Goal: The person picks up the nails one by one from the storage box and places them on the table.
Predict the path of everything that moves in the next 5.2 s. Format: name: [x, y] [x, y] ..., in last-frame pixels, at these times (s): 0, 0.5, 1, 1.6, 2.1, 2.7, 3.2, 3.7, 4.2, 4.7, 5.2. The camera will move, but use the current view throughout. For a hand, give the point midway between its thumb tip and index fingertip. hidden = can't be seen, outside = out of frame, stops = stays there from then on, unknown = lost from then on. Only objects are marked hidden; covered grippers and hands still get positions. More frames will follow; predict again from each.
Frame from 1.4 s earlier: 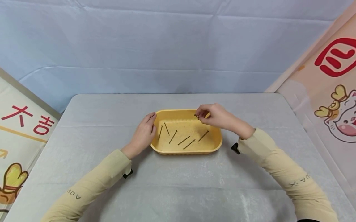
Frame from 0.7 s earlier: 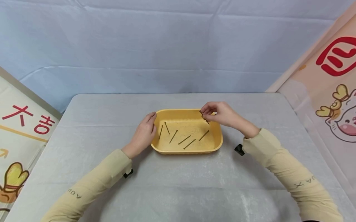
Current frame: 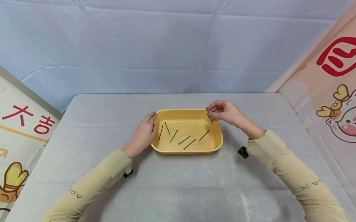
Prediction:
dark metal nail: [210, 115] [212, 116] [219, 115] [227, 116] [232, 118] [238, 121] [241, 124] [244, 127] [244, 129] [245, 134] [244, 135]
right hand: [212, 113] [215, 112] [221, 111] [230, 112] [235, 114] [241, 117] [245, 119] [248, 123] [248, 126] [248, 130] [248, 131]

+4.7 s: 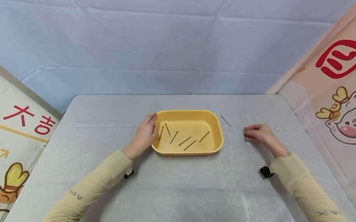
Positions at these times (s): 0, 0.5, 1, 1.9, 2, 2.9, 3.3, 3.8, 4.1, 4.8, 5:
right hand: [248, 131] [248, 132] [248, 132] [243, 128] [242, 128] [236, 123] [233, 122] [227, 122] [223, 123] [215, 128] [212, 129]

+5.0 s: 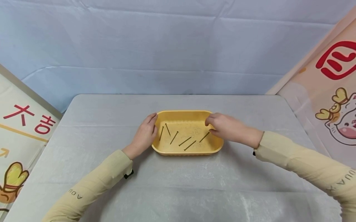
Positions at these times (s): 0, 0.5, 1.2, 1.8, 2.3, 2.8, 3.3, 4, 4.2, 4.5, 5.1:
right hand: [212, 129] [205, 131] [199, 131] [194, 132] [190, 133] [185, 133] [182, 134] [179, 136] stops

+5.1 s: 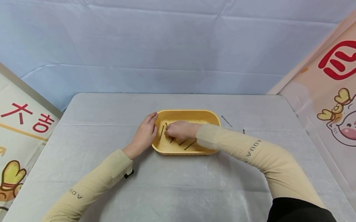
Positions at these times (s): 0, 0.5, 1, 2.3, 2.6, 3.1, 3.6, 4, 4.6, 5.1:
dark metal nail: [172, 140] [172, 139] [175, 134] [184, 124] [185, 122] [189, 121] [194, 119] [198, 119] [203, 119] [208, 117]
right hand: [180, 138] [179, 137] [183, 133] [191, 124] [192, 122] [196, 120] [200, 118] [204, 119] [208, 119] [211, 118]

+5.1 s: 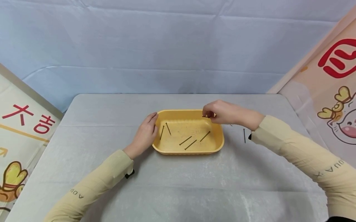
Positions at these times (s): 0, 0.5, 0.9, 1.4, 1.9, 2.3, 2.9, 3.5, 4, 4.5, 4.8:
dark metal nail: [208, 117] [212, 117] [215, 116] [219, 113] [223, 111] [227, 110] [232, 107] [237, 107] [240, 109] [240, 111] [240, 114]
right hand: [212, 118] [216, 118] [218, 117] [223, 114] [226, 112] [229, 109] [236, 106] [240, 106] [243, 108] [244, 110] [244, 112]

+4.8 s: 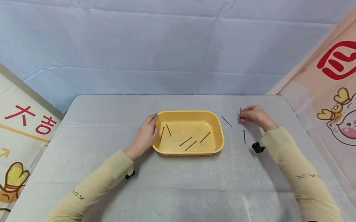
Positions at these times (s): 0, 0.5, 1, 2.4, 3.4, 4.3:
right hand: [244, 113] [243, 117] [244, 118] [233, 121] [228, 119] [219, 118]

